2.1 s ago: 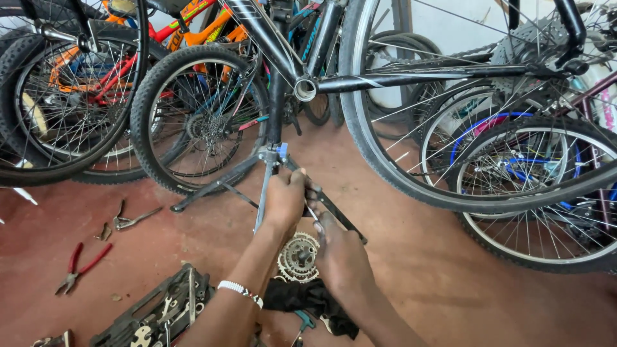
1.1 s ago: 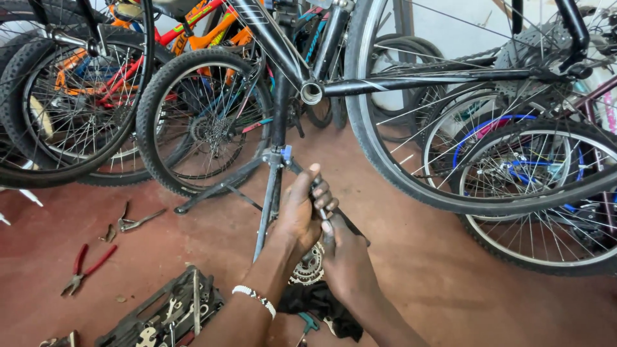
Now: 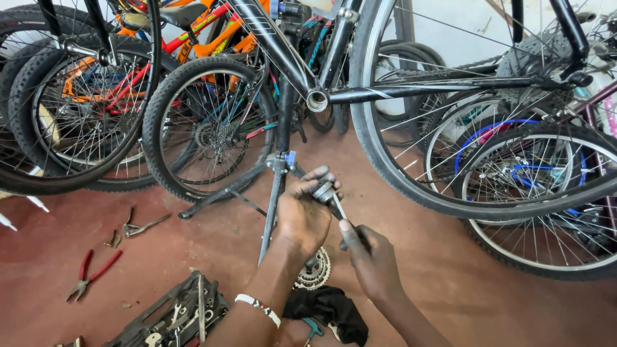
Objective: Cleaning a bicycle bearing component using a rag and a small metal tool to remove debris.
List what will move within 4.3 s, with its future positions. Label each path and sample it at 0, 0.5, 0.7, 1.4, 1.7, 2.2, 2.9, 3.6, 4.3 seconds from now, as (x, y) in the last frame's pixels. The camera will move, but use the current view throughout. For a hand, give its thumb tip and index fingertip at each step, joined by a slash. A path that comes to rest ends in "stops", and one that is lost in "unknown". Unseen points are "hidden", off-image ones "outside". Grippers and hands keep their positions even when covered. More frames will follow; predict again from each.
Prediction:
round metal bearing cup: (324, 192) (344, 193) (358, 198) (362, 199) (362, 199) (360, 200) (359, 194) (346, 211) (343, 218)
long thin metal pick tool: (343, 216) (383, 237) (389, 226) (397, 220) (394, 222) (396, 206) (405, 209) (397, 208) (411, 200)
flat silver washer ring: hidden hidden hidden hidden hidden (360, 200) (379, 190) (372, 185) (371, 184)
left hand: (314, 182)/(323, 169) (352, 210)/(347, 168) (362, 216)/(362, 174) (362, 207)/(353, 174) (363, 208)/(353, 175) (353, 204)/(350, 175) (351, 199)/(346, 176) (376, 198)/(369, 177) (365, 190)/(364, 186)
right hand: (346, 229)/(345, 253) (373, 215)/(363, 223) (371, 210)/(362, 208) (373, 205)/(376, 196) (375, 206)/(373, 198) (376, 198)/(375, 193) (393, 190)/(388, 200) (389, 188)/(379, 194) (380, 190)/(379, 179)

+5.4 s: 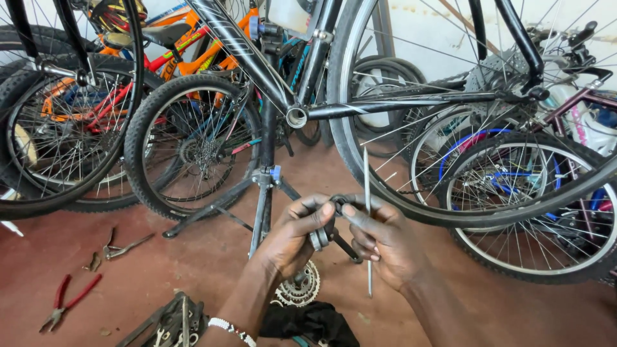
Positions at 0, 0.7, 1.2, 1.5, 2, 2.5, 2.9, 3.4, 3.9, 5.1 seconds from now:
round metal bearing cup: (319, 238) (311, 235) (307, 229) (309, 231) (291, 228) (298, 237) hidden hidden hidden hidden
long thin metal pick tool: (368, 222) (380, 211) (383, 201) (381, 195) (360, 188) (360, 220) (346, 301) outside stops
black cloth rag: (313, 322) (313, 322) (313, 322) (313, 322) (313, 322) (313, 322) (313, 322) (294, 300) (296, 282) (306, 315)
flat silver washer ring: (338, 204) (340, 199) (328, 192) (333, 205) (307, 191) (315, 203) (299, 255) (300, 265) (300, 275) (308, 225)
left hand: (330, 209)/(333, 209) (334, 213)/(334, 205) (319, 197)/(323, 194) (327, 202)/(325, 201) (299, 191)/(299, 190) (310, 203)/(308, 203) (300, 250)/(285, 256) (288, 328)/(290, 328) (293, 274)/(292, 274) (306, 229)/(309, 224)
right hand: (351, 213)/(341, 202) (353, 208)/(362, 192) (354, 199)/(360, 192) (360, 198)/(365, 197) (353, 207)/(357, 153) (356, 229)/(346, 229) (341, 301)/(342, 307) (322, 342)/(324, 334) (322, 259)/(317, 264) (324, 217)/(324, 231)

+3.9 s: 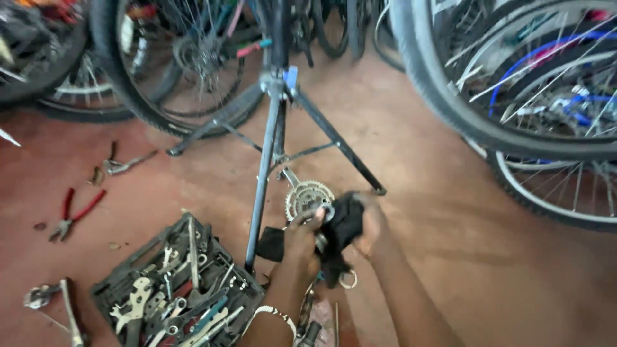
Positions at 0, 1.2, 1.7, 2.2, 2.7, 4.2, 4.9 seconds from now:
flat silver washer ring: (326, 213) (362, 138) (361, 133) (361, 129) (368, 136) (406, 145) (363, 152)
left hand: (318, 210)/(316, 211) (358, 145)/(362, 138) (356, 144)/(360, 138) (350, 127)/(352, 126) (363, 135)/(363, 126) (404, 150)/(405, 130) (381, 159)/(370, 151)
right hand: (354, 195)/(348, 201) (399, 123)/(390, 150) (407, 133)/(392, 160) (432, 114)/(417, 122) (395, 124)/(397, 127) (439, 108)/(436, 119) (379, 143)/(394, 121)

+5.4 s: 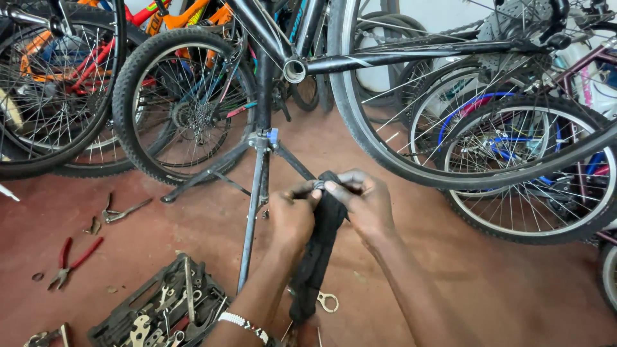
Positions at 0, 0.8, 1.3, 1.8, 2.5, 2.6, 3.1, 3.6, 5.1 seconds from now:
black cloth rag: (319, 243) (326, 244) (335, 246) (334, 244) (332, 249) (330, 248) (331, 249) (331, 249) (340, 235)
flat silver washer ring: (319, 186) (326, 184) (328, 182) (331, 179) hidden hidden hidden hidden (343, 171)
left hand: (318, 190)/(315, 184) (322, 193)/(321, 187) (326, 191)/(329, 200) (328, 186)/(333, 195) (327, 197)/(329, 197) (326, 195)/(329, 194) (327, 194)/(330, 198) (330, 195)/(335, 198) (344, 174)/(343, 176)
right hand: (326, 186)/(332, 179) (338, 180)/(348, 176) (333, 188)/(331, 180) (344, 184)/(348, 179) (335, 192)/(330, 186) (340, 190)/(338, 184) (338, 194)/(334, 190) (341, 191)/(338, 187) (357, 170)/(367, 168)

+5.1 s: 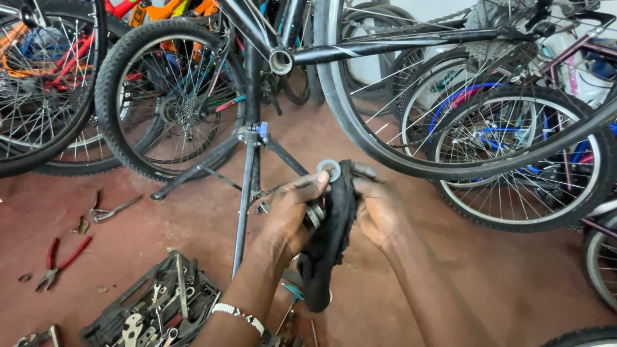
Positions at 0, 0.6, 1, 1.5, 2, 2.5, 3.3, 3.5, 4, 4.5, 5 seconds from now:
round metal bearing cup: (314, 216) (305, 195) (323, 178) (330, 179) (323, 180) (313, 168) (315, 175) (318, 177) (288, 186) (282, 264) (294, 315)
long thin metal pick tool: (314, 334) (314, 334) (314, 334) (314, 334) (314, 334) (314, 334) (314, 334) (314, 334) (314, 334) (314, 334) (305, 321)
black cloth rag: (328, 236) (328, 235) (328, 230) (335, 231) (319, 236) (303, 275) (309, 276) (305, 277) (304, 267) (291, 285) (276, 291)
flat silver washer ring: (329, 171) (300, 162) (305, 164) (311, 183) (317, 203) (307, 195) (296, 202) (294, 204) (288, 208) hidden hidden
left hand: (330, 173)/(330, 176) (297, 160)/(306, 163) (300, 164)/(301, 168) (300, 174)/(298, 179) (306, 164)/(314, 182) (294, 162)/(306, 167) (301, 170)/(306, 170) (300, 168)/(308, 173) (269, 169)/(285, 185) (265, 248)/(283, 257) (280, 300)/(290, 312)
right hand: (343, 169)/(352, 167) (329, 183)/(325, 172) (327, 181)/(329, 168) (342, 172)/(345, 172) (341, 173)/(343, 174) (314, 183)/(319, 174) (309, 195)/(314, 184) (311, 195)/(320, 189) (325, 188)/(330, 179) (293, 263)/(299, 252) (308, 334)/(314, 336)

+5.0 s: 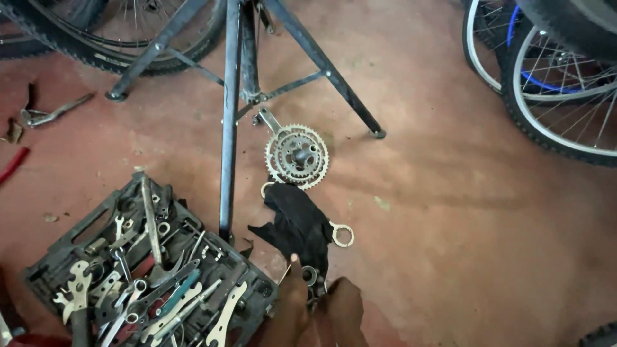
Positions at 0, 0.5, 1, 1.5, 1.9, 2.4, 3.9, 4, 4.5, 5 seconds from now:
round metal bearing cup: (308, 276) (329, 279) (324, 124) hidden hidden hidden hidden hidden hidden hidden
long thin metal pick tool: (325, 288) (344, 261) hidden hidden hidden hidden hidden hidden hidden hidden
left hand: (290, 258)/(303, 269) (311, 260)/(325, 274) (281, 104)/(330, 108) unknown
right hand: (326, 297)/(334, 298) (347, 263)/(342, 258) (378, 147)/(364, 150) unknown

